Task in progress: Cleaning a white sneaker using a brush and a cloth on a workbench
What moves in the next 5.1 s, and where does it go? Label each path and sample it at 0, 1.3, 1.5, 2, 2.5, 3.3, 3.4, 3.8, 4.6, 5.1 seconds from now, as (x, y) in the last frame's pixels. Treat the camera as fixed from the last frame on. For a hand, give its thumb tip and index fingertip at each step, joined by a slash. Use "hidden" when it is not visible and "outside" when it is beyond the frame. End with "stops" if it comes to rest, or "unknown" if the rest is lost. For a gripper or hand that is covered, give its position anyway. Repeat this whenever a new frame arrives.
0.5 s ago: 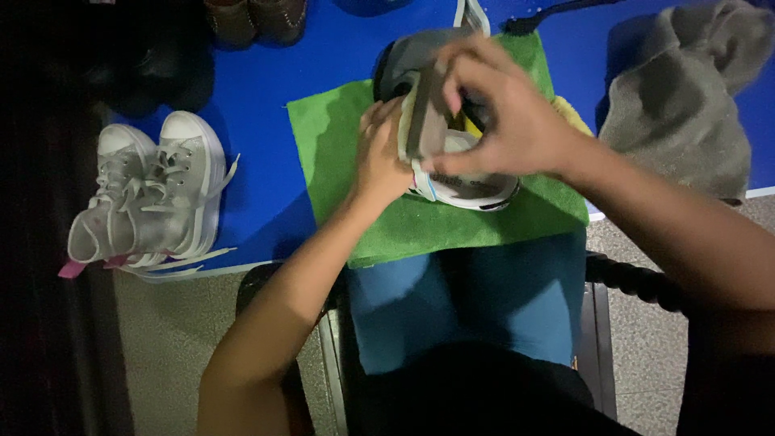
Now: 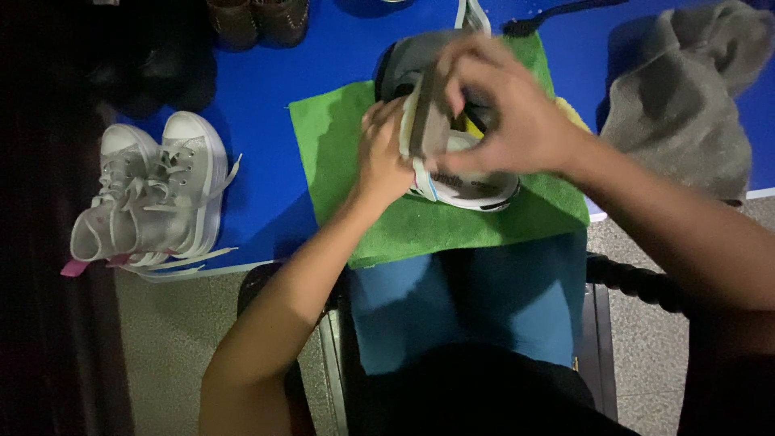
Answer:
wooden scrub brush: (425, 114) (425, 114) (423, 117) (424, 109) (426, 97) (420, 121) (430, 96) (417, 124) (430, 92) (443, 67)
left hand: (428, 142)/(423, 100) (427, 144)/(425, 105) (427, 151)/(417, 97) (421, 144)/(420, 100) (426, 142)/(420, 100) (432, 151)/(419, 101) (425, 146)/(421, 103) (425, 141)/(424, 103) (421, 150)/(411, 99) (411, 133)/(419, 99)
right hand: (427, 158)/(462, 102) (426, 167)/(463, 106) (423, 164)/(460, 109) (423, 161)/(461, 108) (417, 147)/(468, 99) (422, 164)/(460, 112) (418, 156)/(462, 101) (420, 168)/(459, 112) (423, 155)/(463, 112) (426, 129)/(469, 79)

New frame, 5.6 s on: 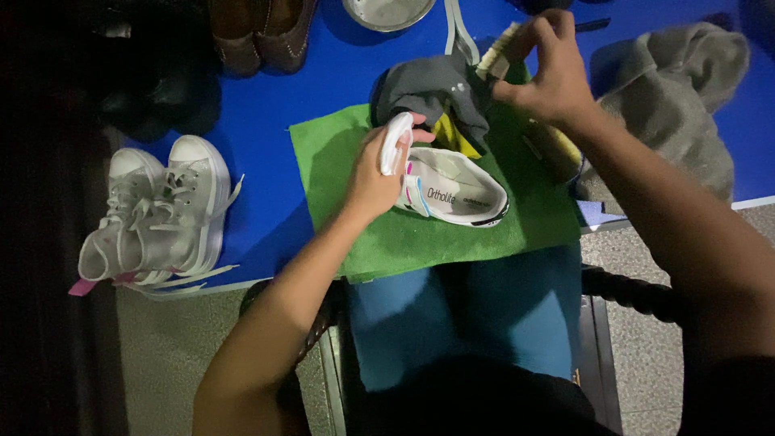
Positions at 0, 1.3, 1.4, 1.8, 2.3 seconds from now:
wooden scrub brush: (505, 53) hidden hidden (561, 104) (561, 104)
white strap sneaker with colored stripes: (442, 189) (441, 207) stops
gray and yellow cloth: (430, 97) (504, 77) (478, 67) (411, 96) (432, 98)
left hand: (407, 134)/(423, 127) (410, 158)/(315, 60) (409, 170)/(311, 55) (479, 198)/(398, 56) (478, 166)/(420, 10)
right hand: (498, 92)/(518, 51) outside/(559, 31) outside/(550, 36) (425, 110)/(422, 87) (472, 139)/(468, 149)

